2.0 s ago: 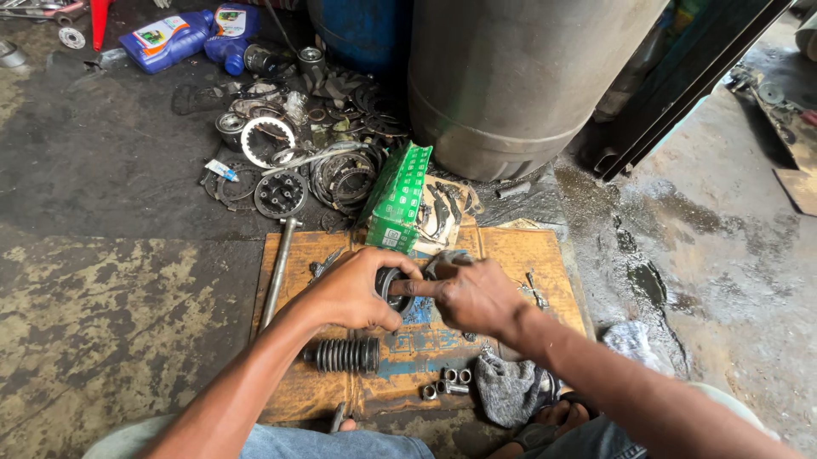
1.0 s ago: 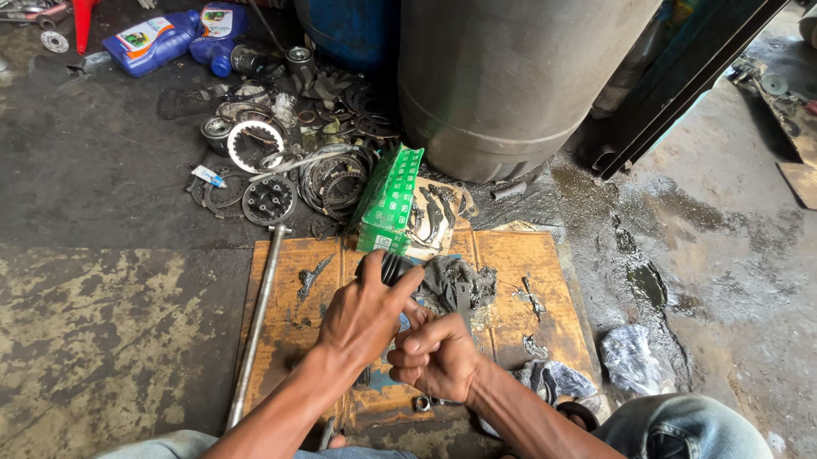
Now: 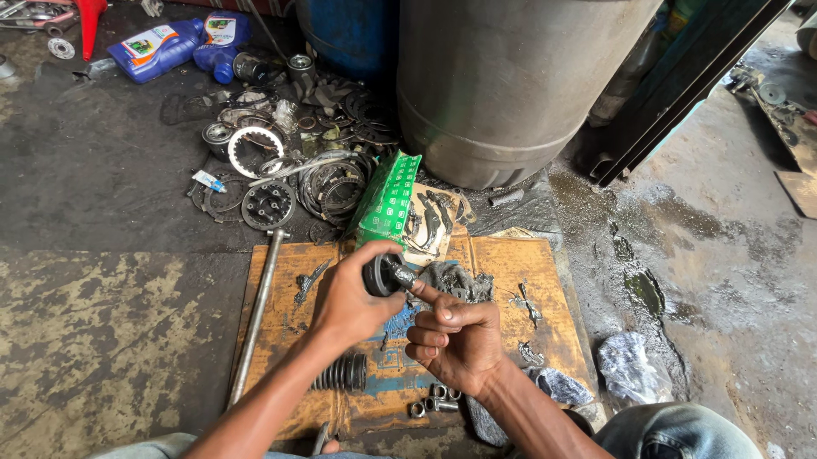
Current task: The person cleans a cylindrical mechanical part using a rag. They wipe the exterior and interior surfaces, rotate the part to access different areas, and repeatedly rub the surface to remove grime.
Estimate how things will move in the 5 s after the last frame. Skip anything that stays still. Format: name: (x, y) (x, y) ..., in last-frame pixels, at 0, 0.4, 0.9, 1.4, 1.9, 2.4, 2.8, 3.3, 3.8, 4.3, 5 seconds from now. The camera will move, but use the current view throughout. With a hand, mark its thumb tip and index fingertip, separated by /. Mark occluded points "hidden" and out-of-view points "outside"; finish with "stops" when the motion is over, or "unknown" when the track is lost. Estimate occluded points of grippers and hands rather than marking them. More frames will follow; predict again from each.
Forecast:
black ribbed rubber boot: (382, 275) (379, 297) (399, 344) (388, 332) (391, 353) (395, 344) (390, 319) (388, 314) (379, 296) (380, 296) (368, 279)
left hand: (403, 299)/(403, 251) (383, 330)/(404, 282) (383, 376)/(419, 343) (376, 364)/(412, 329) (381, 382)/(415, 348) (384, 373)/(416, 342) (391, 356)/(412, 308) (382, 333)/(408, 295) (382, 324)/(398, 272) (393, 327)/(391, 257) (392, 311)/(363, 254)
right hand: (444, 309)/(411, 285) (431, 349)/(409, 295) (450, 311)/(393, 339) (452, 335)/(382, 337) (428, 330)/(393, 351) (429, 306)/(387, 343) (459, 328)/(399, 318) (390, 394)/(383, 325) (411, 365)/(398, 296) (421, 349)/(401, 279) (406, 343)/(398, 309)

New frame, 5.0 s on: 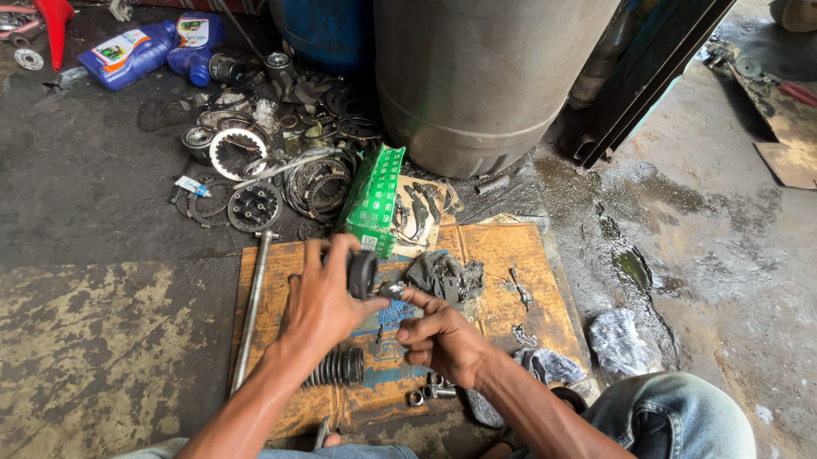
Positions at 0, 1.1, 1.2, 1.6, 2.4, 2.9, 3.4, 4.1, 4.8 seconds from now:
black ribbed rubber boot: (360, 274) (353, 258) (358, 257) (361, 259) (368, 253) (369, 263) (374, 269) (349, 249) (355, 250)
grey greasy rag: (531, 374) (531, 374) (531, 374) (531, 374) (531, 374) (531, 374) (431, 333) (454, 343) (509, 394)
left hand: (386, 304)/(353, 250) (387, 289)/(347, 230) (386, 290)/(348, 233) (391, 293)/(355, 235) (408, 302)/(364, 218) (407, 313)/(367, 233) (413, 324)/(374, 241) (384, 261)/(340, 233) (381, 297)/(360, 224)
right hand: (401, 334)/(391, 302) (429, 283)/(438, 261) (437, 292)/(445, 292) (427, 286)/(434, 280) (437, 310)/(456, 265) (426, 340)/(423, 277) (478, 334)/(458, 275) (447, 303)/(446, 289) (496, 363)/(493, 358)

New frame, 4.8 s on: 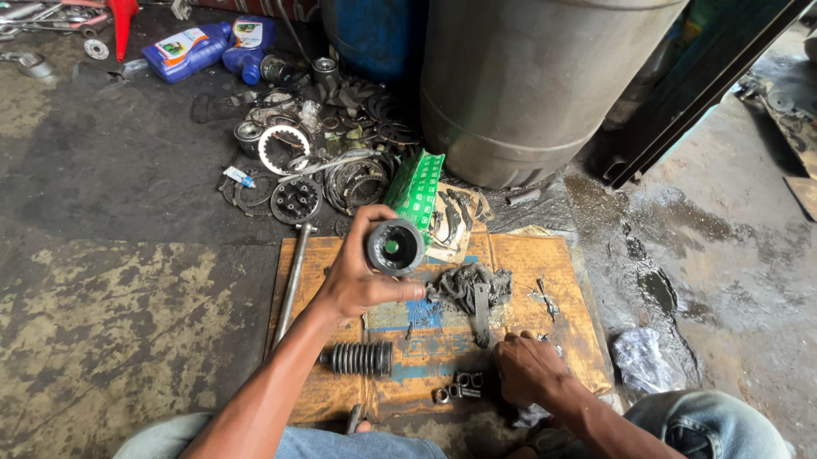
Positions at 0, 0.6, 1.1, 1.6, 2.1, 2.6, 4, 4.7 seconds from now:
black ribbed rubber boot: (393, 247) (416, 298) (409, 313) (412, 304) (411, 313) (405, 314) (382, 259) (392, 268)
left hand: (416, 294)/(398, 223) (418, 345)/(440, 294) (412, 346)/(408, 332) (403, 346)/(397, 322) (393, 345)/(394, 315) (379, 328)/(391, 303) (400, 283)/(381, 245) (412, 303)/(400, 266)
right hand: (513, 373)/(510, 368) (477, 320)/(451, 295) (452, 296)/(397, 294) (457, 299)/(416, 297) (458, 324)/(414, 314) (446, 353)/(411, 327) (515, 298)/(486, 265) (496, 294)/(489, 288)

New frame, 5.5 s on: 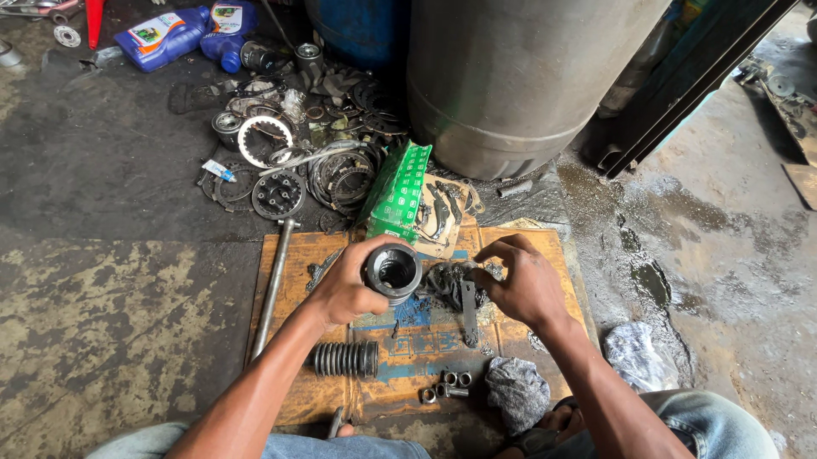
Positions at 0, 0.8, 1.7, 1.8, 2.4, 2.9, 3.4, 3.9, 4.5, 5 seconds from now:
black ribbed rubber boot: (392, 270) (397, 281) (394, 305) (395, 297) (385, 271) (383, 285) (387, 281) (392, 283) (385, 270) (399, 281)
left hand: (385, 307)/(409, 263) (394, 324)/(414, 274) (373, 336)/(387, 314) (375, 330)/(391, 303) (376, 299)/(387, 264) (368, 313)/(396, 277) (387, 310)/(392, 271) (390, 302)/(400, 259) (400, 286)/(386, 241) (408, 300)/(403, 256)
right hand: (474, 275)/(481, 262) (463, 283)/(463, 266) (451, 309)/(410, 301) (449, 316)/(412, 300) (445, 320)/(417, 295) (449, 321)/(404, 302) (454, 312)/(408, 286) (430, 342)/(396, 297) (428, 341)/(403, 275) (428, 333)/(402, 274)

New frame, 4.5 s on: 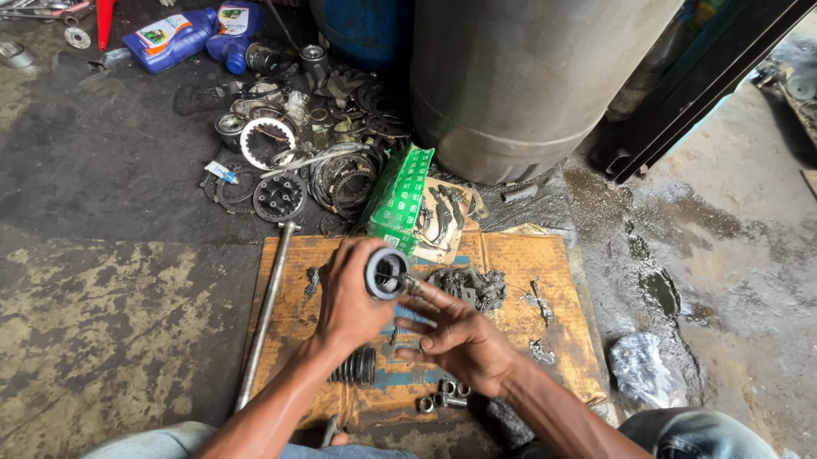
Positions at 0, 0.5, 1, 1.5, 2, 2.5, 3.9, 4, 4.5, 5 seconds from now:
black ribbed rubber boot: (386, 274) (399, 286) (402, 296) (400, 300) (398, 299) (414, 285) (398, 285) (400, 292) (396, 333) (397, 323)
left hand: (400, 291)/(386, 246) (408, 305)/(403, 261) (393, 320)/(411, 269) (395, 319)/(401, 269) (404, 306)/(393, 264) (404, 315)/(417, 262) (387, 320)/(408, 270) (383, 319)/(410, 277) (361, 353)/(406, 310) (382, 363)/(410, 311)
right hand: (426, 349)/(403, 280) (427, 340)/(402, 279) (450, 305)/(417, 296) (424, 356)/(394, 300) (406, 358)/(377, 316) (428, 332)/(393, 287) (440, 342)/(412, 281) (453, 333)/(412, 285) (462, 334)/(396, 332) (445, 325)/(406, 327)

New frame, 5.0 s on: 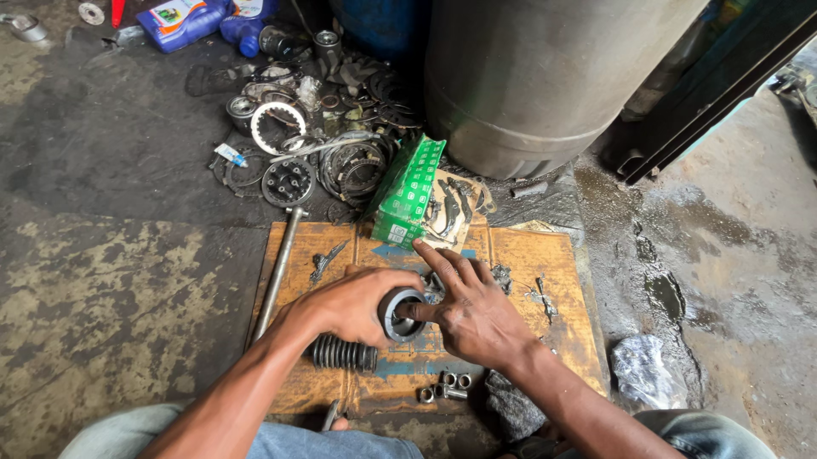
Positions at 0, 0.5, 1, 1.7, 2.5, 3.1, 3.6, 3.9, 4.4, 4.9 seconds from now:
black ribbed rubber boot: (401, 314) (399, 291) (403, 305) (405, 286) (416, 282) (378, 245) (376, 243) (383, 249) (390, 255) (406, 277)
left hand: (384, 352)/(413, 302) (389, 325)/(410, 274) (384, 339)/(414, 291) (403, 275)/(408, 257) (400, 280)/(413, 267) (387, 266)/(375, 224) (382, 281)/(382, 232) (386, 286)/(388, 235) (390, 295)/(411, 242) (397, 312)/(433, 264)
right hand: (448, 318)/(410, 318) (428, 343)/(397, 289) (447, 310)/(405, 298) (413, 357)/(383, 307) (434, 333)/(391, 289) (441, 319)/(431, 259) (497, 305)/(498, 281) (501, 294)/(497, 295) (502, 314)/(501, 293) (514, 304)/(521, 284)

